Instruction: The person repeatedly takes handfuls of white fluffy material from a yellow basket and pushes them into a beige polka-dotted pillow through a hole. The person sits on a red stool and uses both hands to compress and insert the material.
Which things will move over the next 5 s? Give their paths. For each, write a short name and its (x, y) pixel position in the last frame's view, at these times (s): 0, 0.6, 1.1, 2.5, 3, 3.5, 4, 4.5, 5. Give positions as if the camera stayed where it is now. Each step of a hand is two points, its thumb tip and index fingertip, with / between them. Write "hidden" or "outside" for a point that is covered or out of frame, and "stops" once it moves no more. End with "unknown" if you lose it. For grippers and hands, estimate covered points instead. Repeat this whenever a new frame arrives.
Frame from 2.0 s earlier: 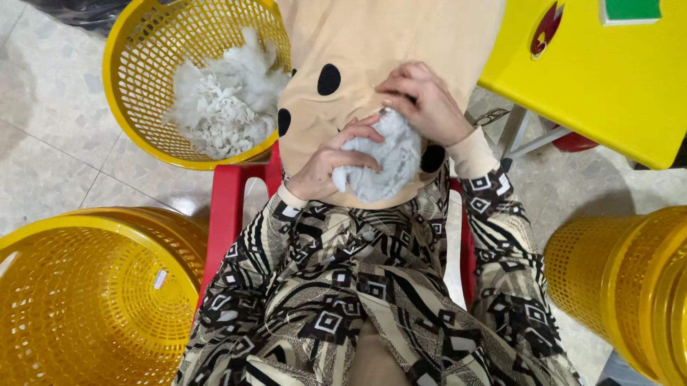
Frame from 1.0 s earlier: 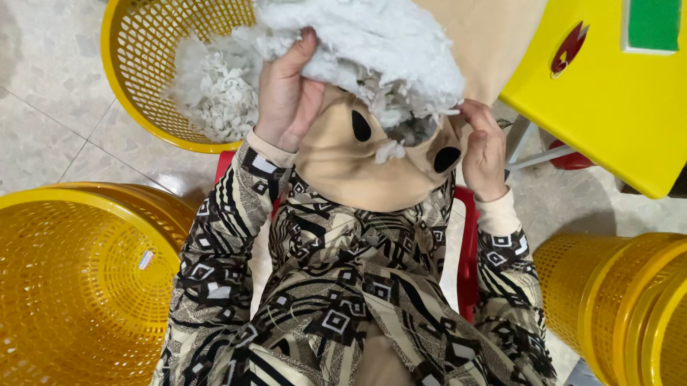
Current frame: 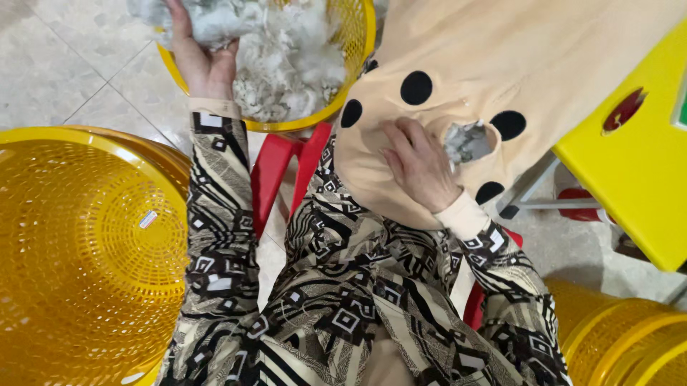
clump of white fluffy stuffing: (204, 19) (254, 13) (275, 50) (280, 42) (277, 40) (266, 43) (272, 38) (270, 13) (277, 19)
left hand: (172, 7)/outside (255, 32)/(208, 10) (233, 3)/(234, 4) (263, 28)/(253, 16) (227, 29)/(228, 29) (183, 42)/(185, 38) (221, 37)/(195, 30) (257, 46)/(251, 42) (272, 47)/(269, 46)
right hand: (382, 151)/(384, 119) (268, 28)/outside (287, 39)/(288, 27) (292, 18)/(299, 21) (318, 14)/(325, 21) (339, 18)/(337, 21) outside outside (303, 20)/(310, 20)

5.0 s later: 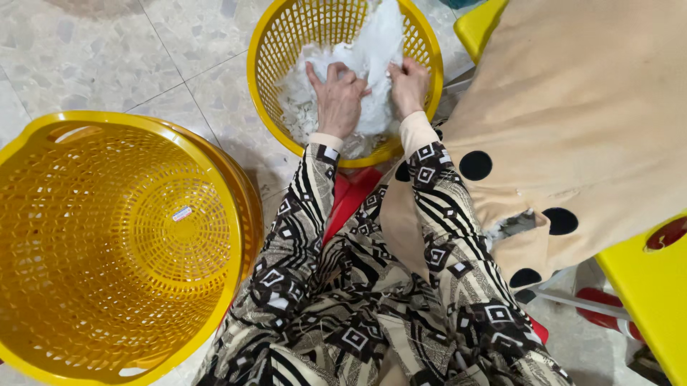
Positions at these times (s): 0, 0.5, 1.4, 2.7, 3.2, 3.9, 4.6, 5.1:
clump of white fluffy stuffing: (374, 62) (372, 76) (346, 91) (402, 91) (358, 92) (379, 102) (391, 116) (360, 117)
left hand: (366, 89)/(364, 88) (317, 98)/(325, 87) (304, 70)/(299, 72) (319, 104)/(288, 53) (361, 116)/(330, 55) (382, 128)/(368, 89) (370, 154)/(379, 139) (322, 138)/(340, 113)
right hand: (394, 66)/(399, 68) (434, 68)/(435, 67) (380, 97)/(382, 108) (443, 86)/(431, 81) (390, 95)/(378, 93) (381, 97)/(388, 87) (420, 62)/(423, 70) (426, 98)/(435, 85)

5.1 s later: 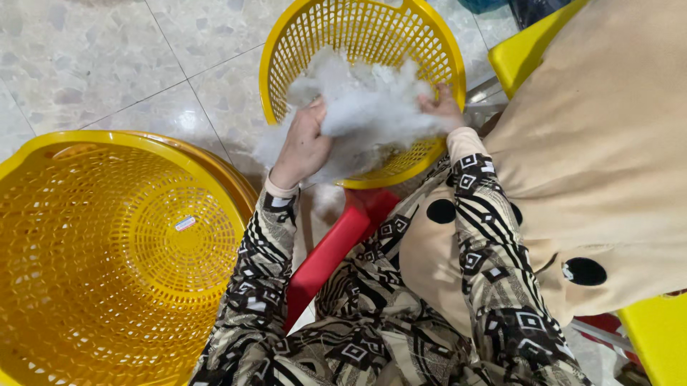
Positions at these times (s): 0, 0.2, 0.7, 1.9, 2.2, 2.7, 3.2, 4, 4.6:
clump of white fluffy stuffing: (365, 116) (364, 97) (385, 84) (398, 111) (381, 78) (363, 104) (382, 120) (377, 113) (386, 104)
left hand: (331, 132)/(350, 108) (348, 106)/(352, 91) (395, 123)/(386, 88) (375, 135)/(380, 126) (381, 99)/(377, 89) (364, 92)/(376, 80) (377, 113)/(387, 112) (367, 98)/(358, 68) (358, 120)/(342, 95)
right hand: (428, 102)/(437, 90) (421, 87)/(415, 77) (382, 100)/(384, 93) (454, 81)/(465, 64) (415, 105)/(425, 61) (381, 136)/(379, 122) (375, 129)/(377, 112) (412, 124)/(414, 123) (430, 90)/(413, 102)

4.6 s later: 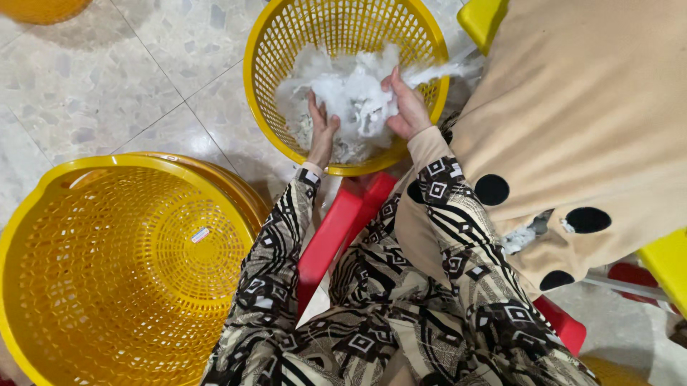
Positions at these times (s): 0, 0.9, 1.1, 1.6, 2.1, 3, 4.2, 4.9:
clump of white fluffy stuffing: (360, 94) (342, 95) (342, 104) (349, 114) (351, 118) (352, 104) (324, 118) (359, 110)
left hand: (336, 115)/(317, 95) (354, 122)/(323, 85) (337, 113)/(334, 95) (330, 112)/(336, 99) (326, 97)/(330, 85) (291, 96)/(259, 83) (303, 111)/(306, 108) (328, 123)/(330, 104)
right hand: (399, 70)/(385, 86) (354, 99)/(351, 90) (355, 104)/(361, 109) (366, 116)/(373, 129) (368, 138)/(378, 151) (373, 127)/(392, 112) (353, 133)/(352, 124) (364, 114)/(369, 107)

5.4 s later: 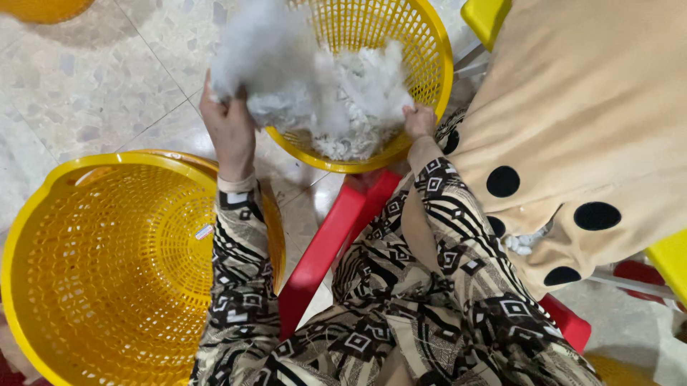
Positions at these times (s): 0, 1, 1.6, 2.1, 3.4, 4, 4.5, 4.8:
clump of white fluffy stuffing: (274, 62) (358, 93) (369, 105) (353, 110) (371, 109) (357, 73) (354, 99) (324, 96)
left hand: (252, 87)/(247, 62) (356, 120)/(331, 86) (365, 134)/(356, 132) (304, 108)/(291, 111) (361, 108)/(350, 106) (315, 80)/(321, 66) (331, 117)/(336, 101) (293, 115)/(300, 103)
right hand: (398, 105)/(404, 103) (360, 106)/(361, 112) (401, 86)/(404, 94) (418, 97)/(419, 104) (398, 114)/(396, 115) (373, 98)/(377, 96) (370, 99)/(369, 90) (400, 94)/(404, 85)

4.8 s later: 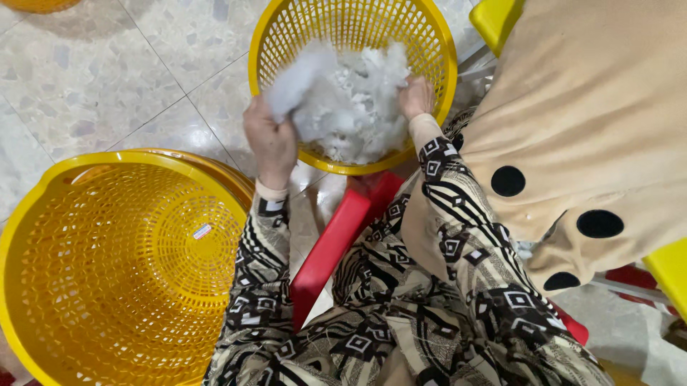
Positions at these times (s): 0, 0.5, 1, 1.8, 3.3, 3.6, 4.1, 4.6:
clump of white fluffy stuffing: (320, 91) (320, 76) (384, 80) (367, 88) (351, 65) (328, 77) (405, 75) (390, 76)
left hand: (290, 109)/(296, 97) (308, 82)/(315, 104) (242, 58)/(240, 73) (353, 94)/(350, 95) (316, 69)/(316, 71) (278, 20)/(283, 25) (336, 76)/(308, 35) (373, 104)/(362, 91)
right hand: (396, 90)/(399, 81) (339, 106)/(339, 98) (386, 103)/(380, 103) (363, 103)/(370, 101) (343, 112)/(346, 102) (346, 122)/(353, 127) (407, 76)/(411, 64) (379, 86)/(389, 76)

